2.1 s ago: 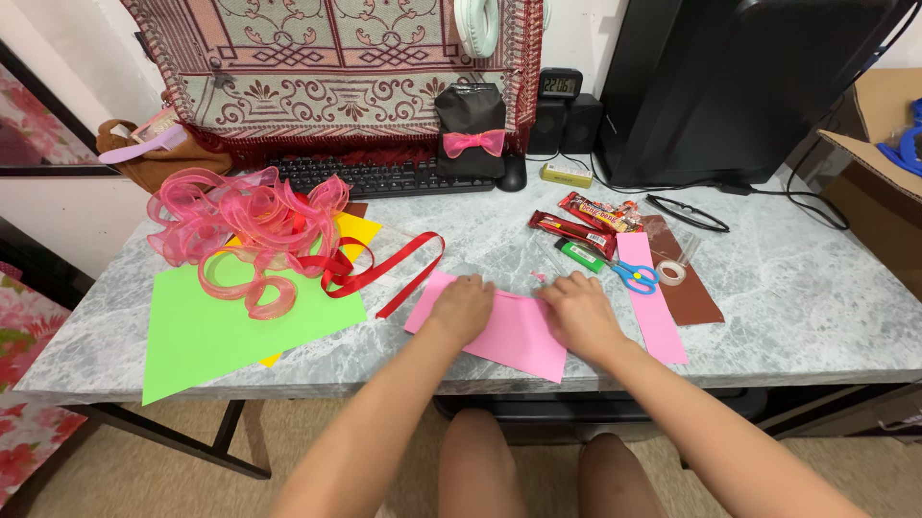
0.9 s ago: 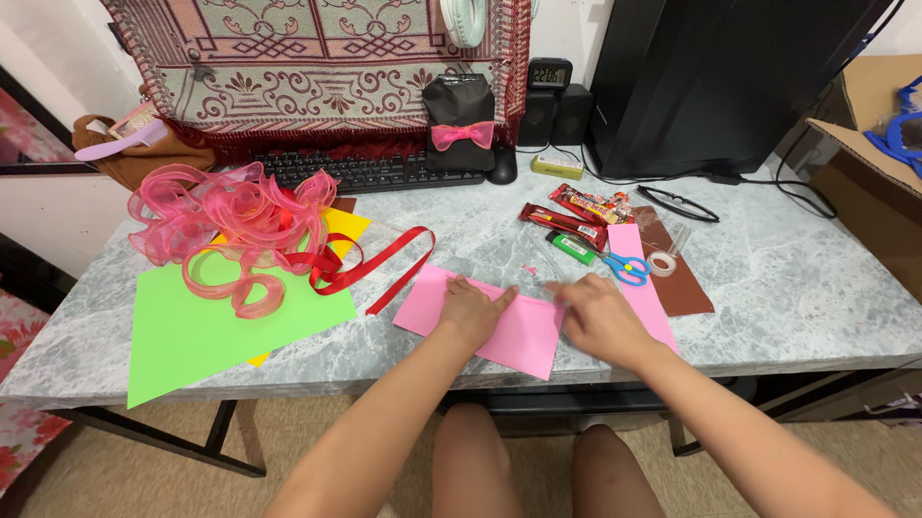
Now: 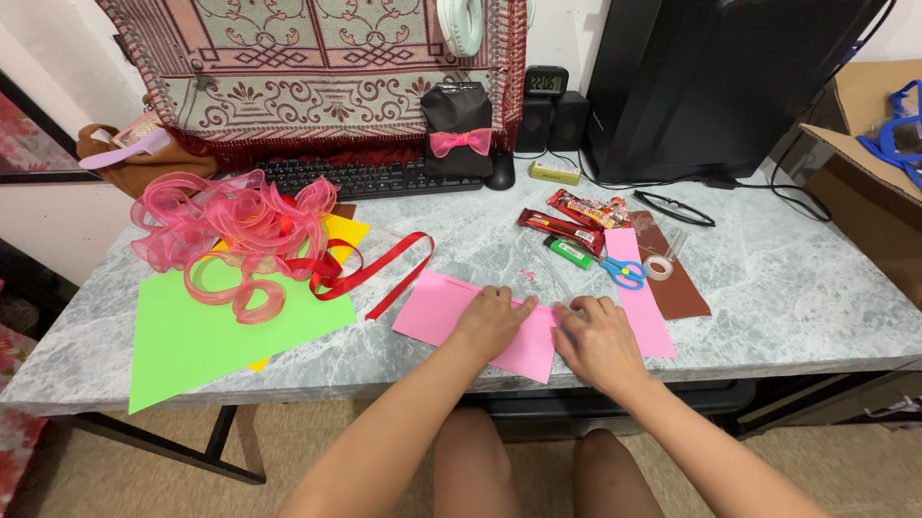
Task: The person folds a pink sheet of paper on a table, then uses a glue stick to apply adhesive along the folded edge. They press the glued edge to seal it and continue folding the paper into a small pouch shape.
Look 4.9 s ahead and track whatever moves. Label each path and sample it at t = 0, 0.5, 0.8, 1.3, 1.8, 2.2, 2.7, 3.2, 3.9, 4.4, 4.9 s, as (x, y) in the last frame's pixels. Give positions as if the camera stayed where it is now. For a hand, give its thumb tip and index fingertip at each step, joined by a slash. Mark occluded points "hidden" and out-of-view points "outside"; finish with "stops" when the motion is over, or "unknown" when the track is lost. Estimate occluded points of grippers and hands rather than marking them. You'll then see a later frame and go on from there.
folded pink paper sheet: (475, 324) (474, 324) (474, 323) (472, 325) (467, 321) (468, 318) (469, 322) (472, 323) (484, 307) (479, 307) (474, 307)
left hand: (509, 320)/(531, 298) (513, 322)/(539, 299) (514, 322)/(540, 299) (516, 331)/(548, 303) (513, 323)/(524, 297) (501, 324)/(500, 293) (452, 299)/(465, 279) (457, 294)/(450, 275) (462, 295)/(449, 273) (477, 300)/(472, 269) (474, 299)/(469, 274)
right hand: (556, 333)/(558, 308) (556, 335)/(562, 305) (555, 336)/(557, 315) (554, 335)/(559, 310) (547, 338)/(543, 320) (549, 332)/(535, 301) (541, 329)/(541, 318) (543, 331)/(541, 317) (533, 295)/(534, 287) (502, 287)/(495, 254) (493, 301)/(497, 275)

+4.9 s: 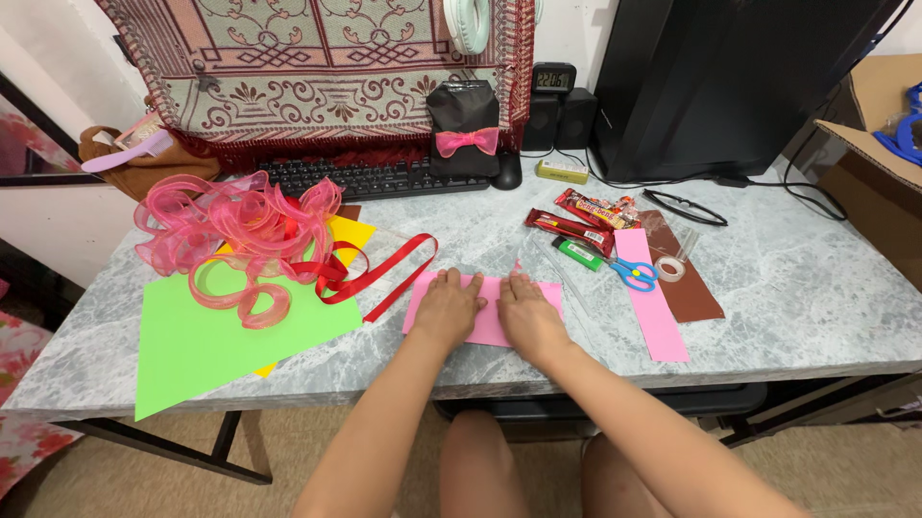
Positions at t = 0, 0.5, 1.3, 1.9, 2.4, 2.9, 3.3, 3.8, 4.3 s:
folded pink paper sheet: (484, 309) (491, 327) (544, 305) (574, 298) (580, 295) (563, 307) (551, 300) (474, 307) (469, 297)
left hand: (484, 301)/(478, 275) (458, 296)/(452, 278) (510, 233)/(512, 235) (533, 245)/(531, 241) (528, 246)/(536, 241) (535, 248)/(531, 245) (529, 261)/(530, 226) (496, 277)/(495, 272) (494, 286)/(501, 274)
right hand: (503, 304)/(507, 277) (532, 331)/(535, 302) (565, 270)/(556, 266) (604, 266)/(597, 270) (602, 264)/(598, 269) (621, 257)/(605, 273) (603, 272)/(602, 273) (552, 275)/(542, 272) (540, 305)/(529, 298)

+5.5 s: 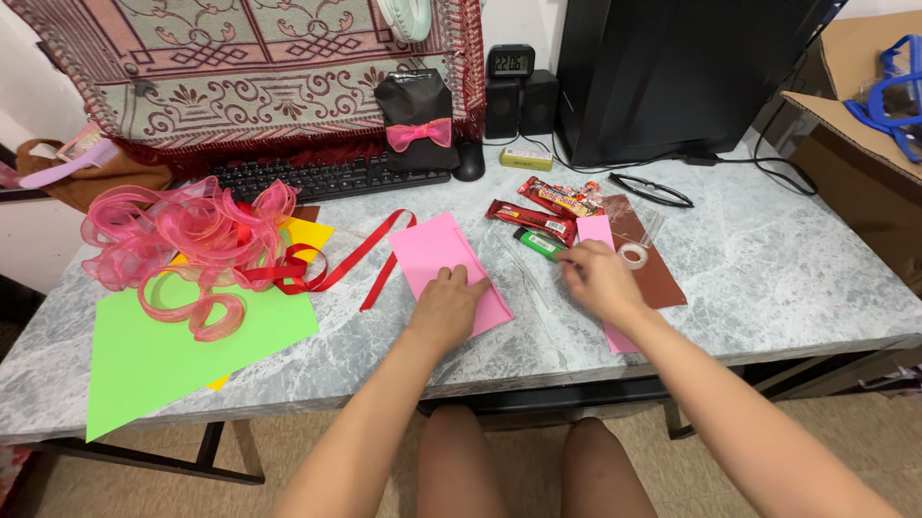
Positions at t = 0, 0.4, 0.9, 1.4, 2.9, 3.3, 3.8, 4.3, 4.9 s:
folded pink paper sheet: (449, 278) (441, 274) (437, 285) (417, 321) stops
green lighter: (540, 242) (528, 239) (536, 250) (556, 265) (621, 275) (632, 258) (597, 245) (584, 275) (604, 256)
translucent hot glue stick: hidden hidden hidden hidden (498, 203) (448, 214) (544, 253) (539, 268) (497, 239)
left hand: (464, 303)/(486, 281) (471, 303)/(486, 280) (469, 298)/(479, 276) (538, 251)/(545, 248) (510, 208)/(510, 217) (464, 202)/(463, 206) (557, 319)/(532, 266) (553, 240)/(562, 220) (507, 229)/(519, 208)
right hand: (567, 268)/(561, 260) (539, 257)/(536, 243) (550, 257)/(545, 241) (557, 268)/(548, 250) (603, 272)/(593, 268) (584, 237)/(585, 248) (560, 219)/(552, 217) (546, 253)/(546, 261) (588, 228)/(567, 229)

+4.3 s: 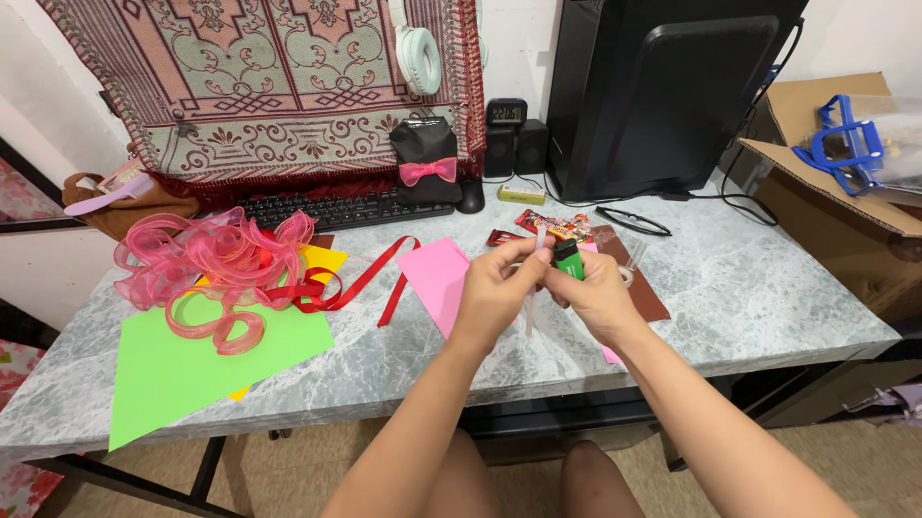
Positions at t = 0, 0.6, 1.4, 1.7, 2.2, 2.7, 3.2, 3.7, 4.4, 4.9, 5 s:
translucent hot glue stick: (534, 279) (498, 256) (509, 259) (508, 256) (503, 251) stops
left hand: (546, 253)/(553, 239) (507, 246)/(516, 231) (529, 249)/(526, 249) (526, 249)/(524, 244) (529, 249)/(526, 238) (528, 246)/(525, 237) (527, 242)/(529, 234) (523, 237)/(529, 231) (528, 241)/(529, 230) (532, 244)/(535, 229) (533, 243)/(536, 228)
right hand: (540, 267)/(540, 275) (575, 245)/(557, 248) (588, 228)/(564, 255) (587, 228)/(567, 261) (589, 228)/(567, 255) (587, 230)/(568, 261) stops

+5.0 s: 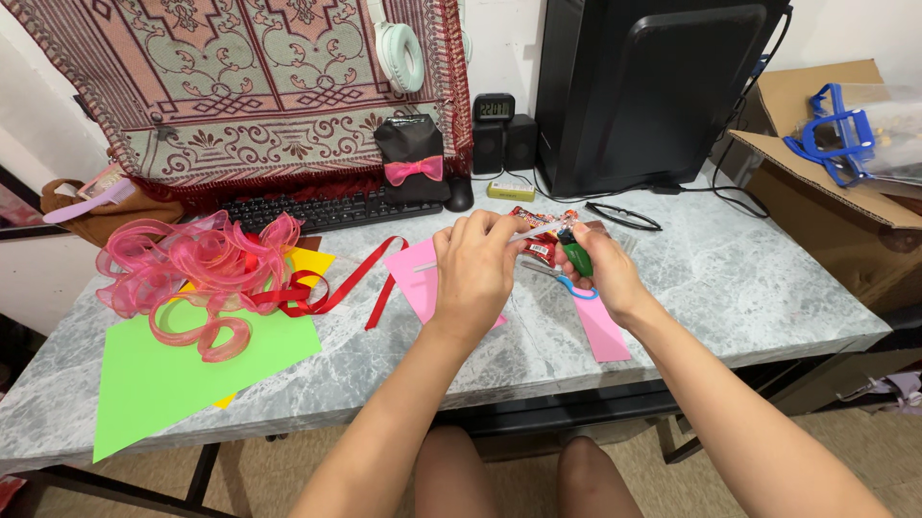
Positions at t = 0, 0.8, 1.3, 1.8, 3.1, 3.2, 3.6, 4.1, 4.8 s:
folded pink paper sheet: (428, 286) (428, 286) (428, 286) (444, 294) (449, 294) (451, 294) (455, 294) (453, 292) (460, 299)
green lighter: (575, 255) (662, 269) (654, 275) stops
translucent hot glue stick: (493, 246) (495, 271) (485, 286) (550, 296) (559, 282) (546, 275) (528, 255) (518, 254) (511, 252)
left hand: (522, 243)/(524, 227) (498, 276)/(497, 271) (486, 282)/(488, 284) (456, 305)/(448, 287) (430, 291)/(427, 269) (429, 282)/(433, 259) (445, 279)/(447, 263) (450, 275)/(450, 262) (459, 277)/(460, 265)
right hand: (580, 226)/(564, 258) (665, 279)/(666, 264) (551, 316)/(542, 274) (532, 289)/(532, 275) (522, 273)/(522, 268) (513, 275)/(514, 270) (501, 276)/(498, 275) (492, 278)/(491, 276) (493, 278)/(500, 275)

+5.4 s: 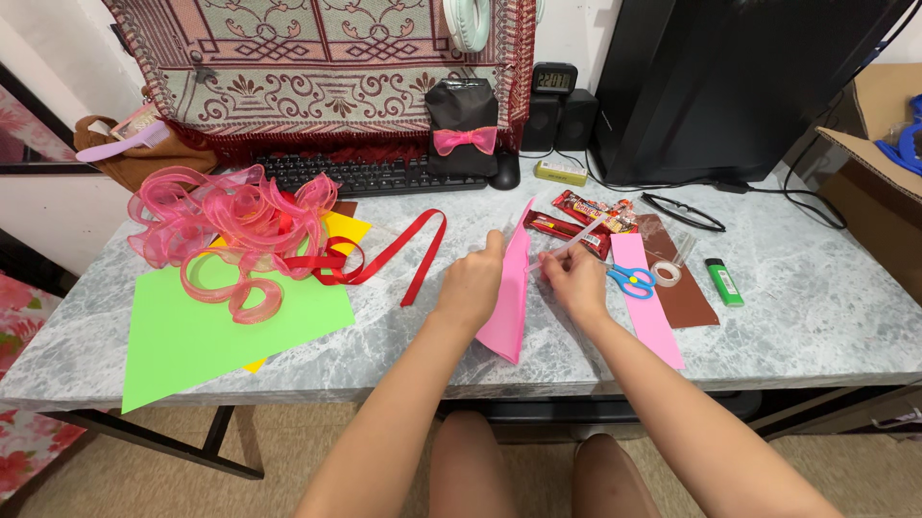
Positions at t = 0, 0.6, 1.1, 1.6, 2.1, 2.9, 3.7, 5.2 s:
folded pink paper sheet: (511, 285) (506, 283) (507, 281) (506, 275) (503, 274) (479, 272) (488, 235) (539, 257)
translucent hot glue stick: (579, 237) (565, 252) (556, 265) (562, 259) (565, 253) (604, 239) hidden hidden
left hand: (490, 266)/(491, 251) (486, 265)/(486, 250) (487, 267)/(488, 252) (481, 270)/(492, 254) (491, 299)/(488, 261) (475, 293)/(459, 259) (477, 269)/(462, 232) (533, 306)/(523, 266)
right hand: (543, 255)/(550, 264) (539, 264)/(546, 264) (530, 279)/(534, 276) (536, 278)/(544, 276) (534, 273)/(546, 279) (580, 236)/(571, 252) (554, 235)/(535, 239) (594, 220)/(580, 229)

